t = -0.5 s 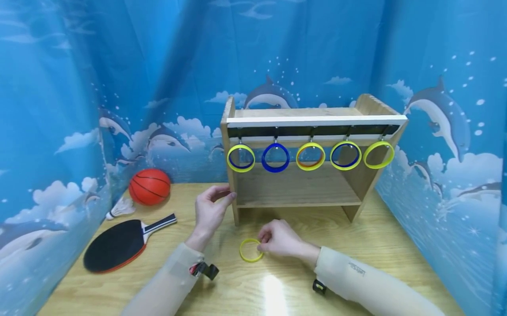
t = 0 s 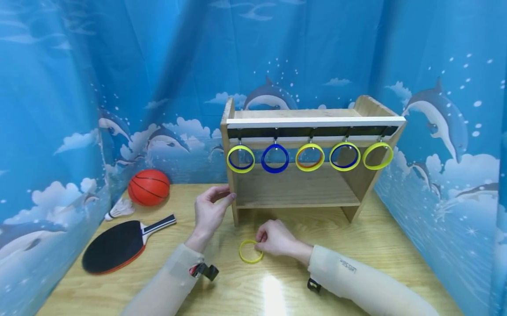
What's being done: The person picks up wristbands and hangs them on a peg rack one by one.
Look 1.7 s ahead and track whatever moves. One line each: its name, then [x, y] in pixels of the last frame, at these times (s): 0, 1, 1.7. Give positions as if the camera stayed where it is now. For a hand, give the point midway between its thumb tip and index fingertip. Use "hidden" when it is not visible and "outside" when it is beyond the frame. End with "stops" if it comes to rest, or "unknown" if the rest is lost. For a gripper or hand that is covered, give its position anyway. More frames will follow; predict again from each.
yellow wristband: [250, 251] [264, 241] [346, 177]
right hand: [256, 247] [270, 233] [363, 170]

